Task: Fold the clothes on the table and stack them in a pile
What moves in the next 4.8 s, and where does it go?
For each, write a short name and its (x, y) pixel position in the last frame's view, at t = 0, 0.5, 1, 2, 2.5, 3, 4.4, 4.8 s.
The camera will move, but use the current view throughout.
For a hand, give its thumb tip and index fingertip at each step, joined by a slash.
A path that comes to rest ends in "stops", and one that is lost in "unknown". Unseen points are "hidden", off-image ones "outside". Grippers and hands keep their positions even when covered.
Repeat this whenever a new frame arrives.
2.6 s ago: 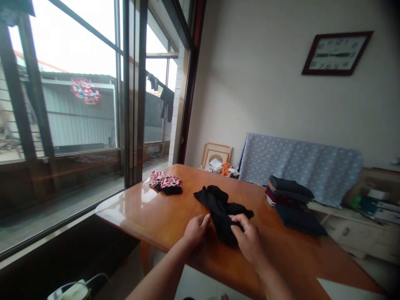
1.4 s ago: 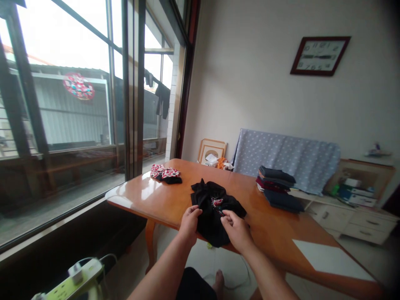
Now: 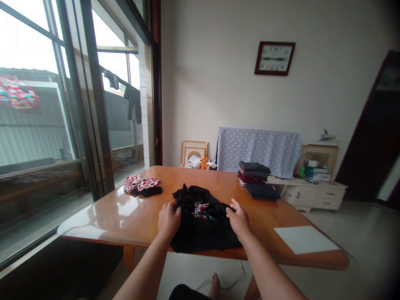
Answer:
black T-shirt with rose design: (202, 220) (201, 222) (201, 226) (207, 228) (210, 221) (200, 227) (205, 229) (205, 226)
left hand: (180, 208)/(177, 205) (186, 207)/(186, 204) (155, 202)/(154, 204) (210, 204)/(207, 195) (195, 179)/(195, 176) (171, 193)/(167, 188) (185, 206)/(181, 204) (178, 191)/(174, 192)

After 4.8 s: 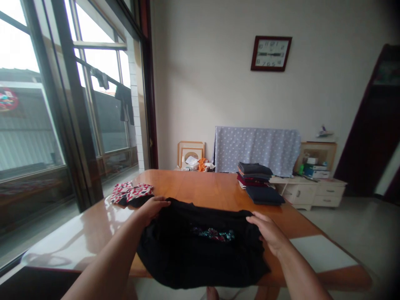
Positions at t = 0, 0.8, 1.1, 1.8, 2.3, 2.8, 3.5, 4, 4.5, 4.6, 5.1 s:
black T-shirt with rose design: (203, 245) (199, 232) (195, 227) (194, 229) (194, 228) (192, 230) (201, 244) (198, 224) (196, 166) (195, 185) (196, 206)
left hand: (170, 203)/(166, 204) (165, 181)/(165, 178) (164, 192)/(160, 185) (138, 232)/(137, 229) (121, 234)/(120, 235) (124, 239)/(128, 236) (98, 221)/(111, 209) (160, 179)/(159, 182) (145, 154)/(144, 154) (149, 179)/(148, 180) (145, 221)/(141, 215)
right hand: (247, 219)/(245, 217) (234, 189)/(232, 182) (230, 202)/(231, 194) (249, 238)/(251, 241) (260, 233)/(263, 241) (262, 234)/(262, 229) (299, 217)/(288, 209) (234, 177)/(235, 178) (253, 153)/(251, 155) (246, 177)/(246, 179) (242, 213)/(245, 210)

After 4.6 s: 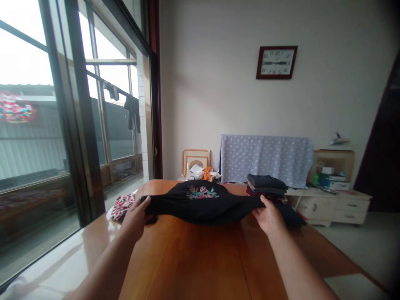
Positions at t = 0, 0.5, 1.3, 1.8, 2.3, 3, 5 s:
black T-shirt with rose design: (202, 203) (203, 226) (205, 238) (202, 240) stops
left hand: (151, 198)/(150, 198) (145, 247)/(142, 238) (128, 270)/(128, 259) (185, 287)/(181, 265) (182, 295)/(178, 267) outside/(177, 273) unknown
right hand: (260, 196)/(261, 198) (258, 240)/(260, 235) (293, 277)/(296, 269) (265, 286)/(261, 274) (269, 295)/(264, 280) outside/(267, 284) (227, 205)/(226, 207)

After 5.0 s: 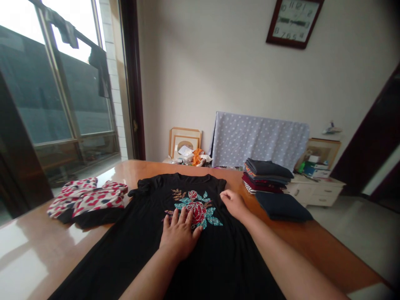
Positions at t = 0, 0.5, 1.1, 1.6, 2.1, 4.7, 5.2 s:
right hand: (222, 197)/(220, 199) (227, 192)/(227, 193) (243, 191)/(247, 186) (238, 185)/(240, 184) (225, 184)/(229, 183) unknown

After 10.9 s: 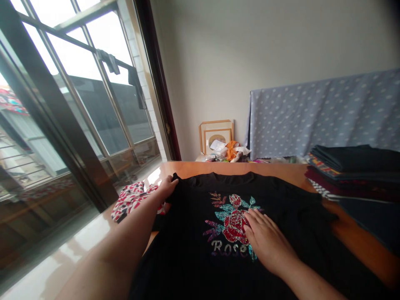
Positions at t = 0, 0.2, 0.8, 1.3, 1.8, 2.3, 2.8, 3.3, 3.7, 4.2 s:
black T-shirt with rose design: (233, 248) (232, 249) (233, 250) (233, 248) (234, 247) (233, 248) (233, 248) (233, 248) (234, 250) (239, 255)
left hand: (178, 181)/(176, 183) (178, 183)/(176, 184) (193, 184)/(194, 187) (200, 188)/(204, 184) (201, 178)/(202, 175) (207, 186)/(204, 181) (208, 182)/(202, 177) (209, 178)/(205, 174) (192, 188)/(188, 192) (234, 217)/(234, 223)

